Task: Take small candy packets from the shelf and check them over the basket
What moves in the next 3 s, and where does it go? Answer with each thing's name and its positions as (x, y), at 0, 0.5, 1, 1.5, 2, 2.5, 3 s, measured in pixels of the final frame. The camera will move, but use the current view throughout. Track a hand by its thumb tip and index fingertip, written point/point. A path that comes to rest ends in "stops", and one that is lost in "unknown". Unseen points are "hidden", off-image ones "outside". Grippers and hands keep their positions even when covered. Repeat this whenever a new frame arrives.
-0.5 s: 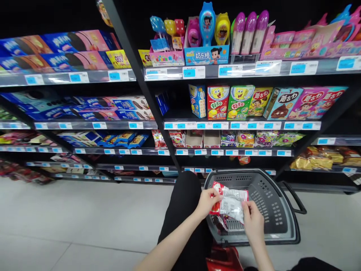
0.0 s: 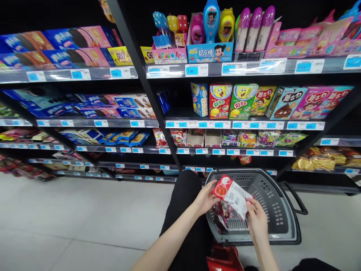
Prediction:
red and white candy packet: (232, 196) (228, 198) (236, 202) (234, 204) (232, 206) (235, 199) (235, 204)
left hand: (215, 187)/(219, 186) (225, 212)/(227, 195) (226, 206)/(222, 181) (224, 199)/(224, 193) (223, 196)/(220, 194) (219, 201)/(225, 194) (222, 195)/(219, 203)
right hand: (246, 203)/(245, 201) (245, 205)/(247, 200) (250, 203)/(255, 194) (247, 207)/(246, 204) (244, 205)/(245, 205) (253, 205)/(250, 198) (248, 205)/(248, 212)

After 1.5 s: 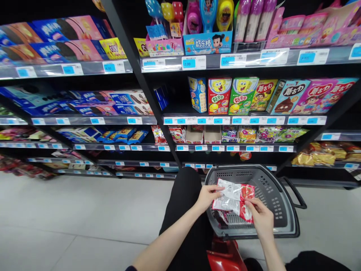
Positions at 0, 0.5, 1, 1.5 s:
left hand: (224, 195)/(224, 189) (223, 192)/(220, 191) (219, 197)/(225, 190) (221, 192)/(219, 199)
right hand: (246, 203)/(246, 200) (243, 200)/(244, 201) (252, 201)/(249, 194) (247, 201)/(248, 208)

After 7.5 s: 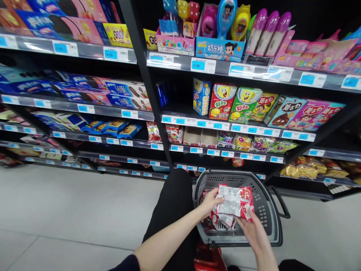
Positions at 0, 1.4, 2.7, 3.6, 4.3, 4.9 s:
bunch of red and white candy packets: (234, 202) (234, 208) (237, 210) (232, 201) (234, 206) (231, 206)
left hand: (227, 201)/(226, 191) (226, 205)/(230, 205) (226, 198)/(223, 207) (225, 196)/(227, 196) (224, 194)/(227, 200) (225, 199)/(230, 193)
right hand: (246, 209)/(243, 204) (241, 210)/(238, 211) (248, 211)/(248, 206) (251, 212)/(248, 208) (246, 209)/(251, 208) (249, 214)/(246, 204)

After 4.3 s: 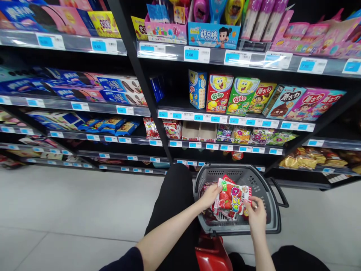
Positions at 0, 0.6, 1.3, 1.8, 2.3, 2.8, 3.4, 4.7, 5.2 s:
bunch of red and white candy packets: (233, 197) (230, 197) (241, 204) (240, 199) (235, 200) (233, 201) (236, 195) hidden (231, 208)
left hand: (223, 186)/(226, 191) (223, 191)/(228, 185) (231, 212)/(238, 204) (229, 206)/(230, 183) (229, 198)/(231, 193) (225, 192)/(225, 189) (220, 195)/(228, 188) unknown
right hand: (245, 200)/(250, 198) (247, 205)/(244, 195) (256, 200)/(254, 204) (248, 205)/(252, 191) (243, 202)/(242, 200) (243, 199)/(244, 199) (252, 203)/(251, 192) (231, 203)/(230, 205) (239, 202)/(235, 198)

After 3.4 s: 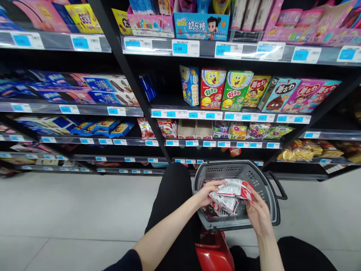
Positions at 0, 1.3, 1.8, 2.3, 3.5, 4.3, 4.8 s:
bunch of red and white candy packets: (234, 191) hidden (230, 204) (231, 193) (231, 199) (233, 218) (223, 184)
right hand: (250, 198)/(248, 188) (230, 199)/(229, 201) (237, 197)/(233, 194) (239, 195)/(246, 184) (238, 198)/(238, 197) (238, 203)/(235, 192) (238, 195)/(244, 186)

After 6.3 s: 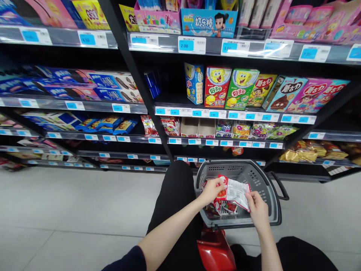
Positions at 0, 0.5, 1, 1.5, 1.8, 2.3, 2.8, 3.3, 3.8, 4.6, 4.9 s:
bunch of red and white candy packets: (234, 193) (232, 193) (236, 185) (233, 193) (233, 189) (228, 193) (223, 179) (235, 197) (234, 189) (237, 192) (234, 196)
left hand: (226, 186)/(224, 189) (224, 183)/(222, 182) (221, 186)/(227, 182) (222, 185)/(217, 193) (219, 182)/(221, 187) (222, 193)/(223, 182) (225, 193)/(226, 180) (222, 189)/(228, 180) (225, 189)/(225, 176) (225, 185)/(224, 187) (225, 187)/(222, 181)
right hand: (246, 194)/(246, 198) (246, 192)/(247, 198) (252, 195)/(249, 191) (249, 194)/(248, 204) (253, 193)/(246, 195) (241, 199)/(243, 196) (230, 197)/(234, 204) (246, 196)/(250, 186) (244, 198)/(245, 187) (251, 192)/(249, 196) (248, 193)/(251, 190)

